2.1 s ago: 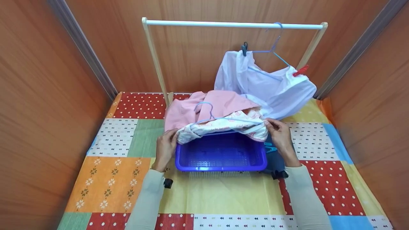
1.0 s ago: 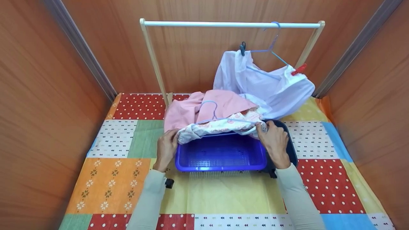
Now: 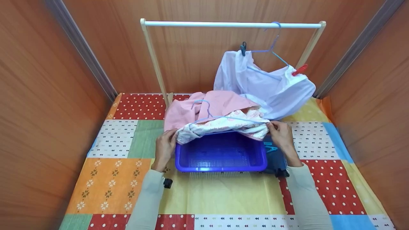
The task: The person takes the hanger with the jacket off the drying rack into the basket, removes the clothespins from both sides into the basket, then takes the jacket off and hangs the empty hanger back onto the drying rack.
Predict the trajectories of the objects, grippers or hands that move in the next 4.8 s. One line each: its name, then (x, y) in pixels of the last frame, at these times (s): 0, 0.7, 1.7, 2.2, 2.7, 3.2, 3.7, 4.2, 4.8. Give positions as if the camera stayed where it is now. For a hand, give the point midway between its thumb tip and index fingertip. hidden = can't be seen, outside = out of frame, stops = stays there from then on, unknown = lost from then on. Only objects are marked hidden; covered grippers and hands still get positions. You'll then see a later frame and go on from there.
light blue wire hanger: (214, 123) (212, 122) (215, 123) (215, 124) (216, 125) (216, 125) (216, 126) (217, 126) (222, 126)
right hand: (264, 123) (263, 125) (257, 132) (263, 129) (262, 125) (256, 125) (254, 125) (255, 126) (261, 126)

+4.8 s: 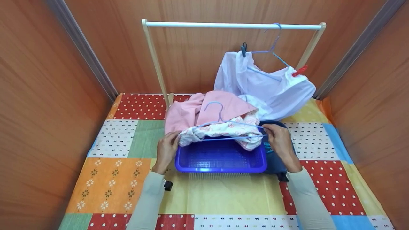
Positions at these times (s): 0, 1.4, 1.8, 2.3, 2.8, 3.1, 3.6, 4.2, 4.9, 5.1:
light blue wire hanger: (222, 127) (237, 125) (241, 125) (244, 123) (247, 121) (246, 114) (246, 103) (244, 96) (239, 89) (238, 86)
right hand: (261, 127) (278, 127) (282, 127) (286, 125) (288, 123) (289, 121) (288, 118) (285, 112) (279, 105) (277, 102)

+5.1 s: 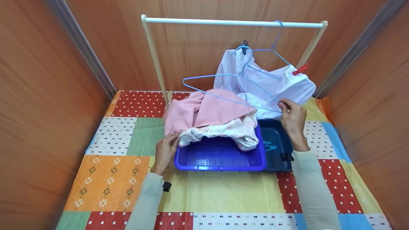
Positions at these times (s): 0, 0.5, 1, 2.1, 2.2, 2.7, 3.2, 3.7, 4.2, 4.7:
light blue wire hanger: (238, 85) (234, 77) (229, 71) (221, 59) (221, 59) (222, 58) (222, 58) (219, 55) (215, 49) (210, 49)
right hand: (277, 102) (272, 97) (270, 91) (258, 81) (258, 81) (258, 79) (257, 80) (255, 76) (253, 72) (247, 70)

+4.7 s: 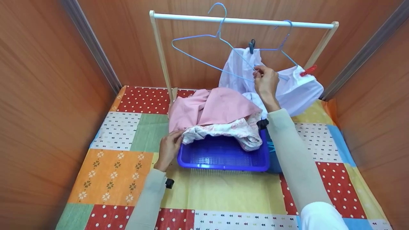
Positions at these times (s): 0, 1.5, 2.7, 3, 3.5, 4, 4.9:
light blue wire hanger: (217, 47) (206, 55) stops
left hand: (181, 133) (181, 133) (181, 132) (181, 132) (185, 133) (197, 134) (212, 158)
right hand: (254, 70) (246, 79) (253, 126) (249, 135) (253, 135) (247, 133) (230, 152)

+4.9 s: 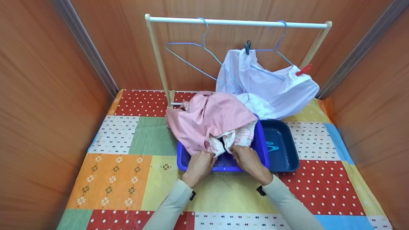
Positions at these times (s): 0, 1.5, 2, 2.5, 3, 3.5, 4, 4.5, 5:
left hand: (211, 159) (174, 121) (170, 117) (172, 118) (175, 120) (175, 116) (186, 109) (203, 121) (216, 139)
right hand: (229, 153) (245, 108) (237, 106) (234, 109) (238, 110) (239, 107) (237, 103) (236, 110) (228, 131)

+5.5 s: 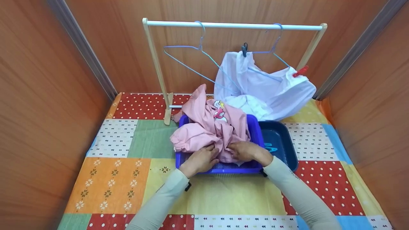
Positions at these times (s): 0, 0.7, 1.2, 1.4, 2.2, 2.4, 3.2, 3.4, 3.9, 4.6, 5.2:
left hand: (216, 155) (210, 149) (199, 137) (196, 135) (203, 142) (205, 147) (208, 145) (205, 129) (201, 111) (199, 108) (197, 112)
right hand: (227, 153) (229, 143) (225, 124) (224, 121) (220, 135) (220, 139) (224, 141) (226, 128) (227, 110) (226, 107) (228, 110)

